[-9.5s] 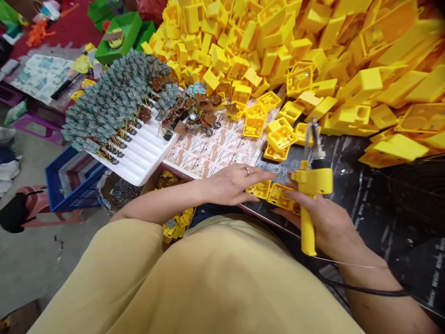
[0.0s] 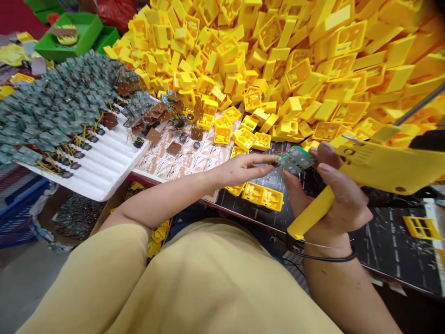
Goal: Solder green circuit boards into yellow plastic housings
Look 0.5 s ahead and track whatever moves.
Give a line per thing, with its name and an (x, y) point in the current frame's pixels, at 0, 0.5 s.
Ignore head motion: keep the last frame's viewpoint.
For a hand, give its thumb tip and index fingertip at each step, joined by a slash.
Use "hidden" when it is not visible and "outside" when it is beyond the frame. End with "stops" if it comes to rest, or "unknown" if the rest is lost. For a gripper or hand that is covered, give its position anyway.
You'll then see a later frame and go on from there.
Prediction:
yellow soldering gun: (375, 167) (348, 180)
green circuit board with wires: (295, 161) (281, 175)
left hand: (275, 169)/(283, 162) (279, 157)/(289, 159)
right hand: (276, 178)/(328, 170) (267, 186)/(311, 176)

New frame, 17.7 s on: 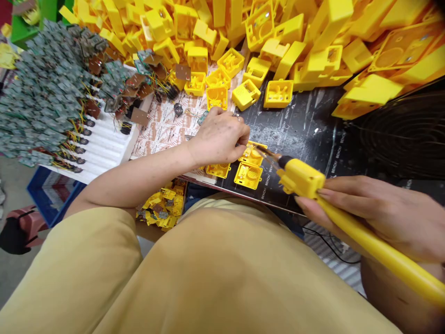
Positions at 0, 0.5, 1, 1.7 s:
yellow soldering gun: (304, 180) (323, 166) (348, 147) (418, 128)
green circuit board with wires: hidden hidden (208, 96) (307, 169)
left hand: (240, 144)/(238, 149) (240, 138)/(242, 138) (192, 108)/(195, 107) (277, 164)/(281, 145)

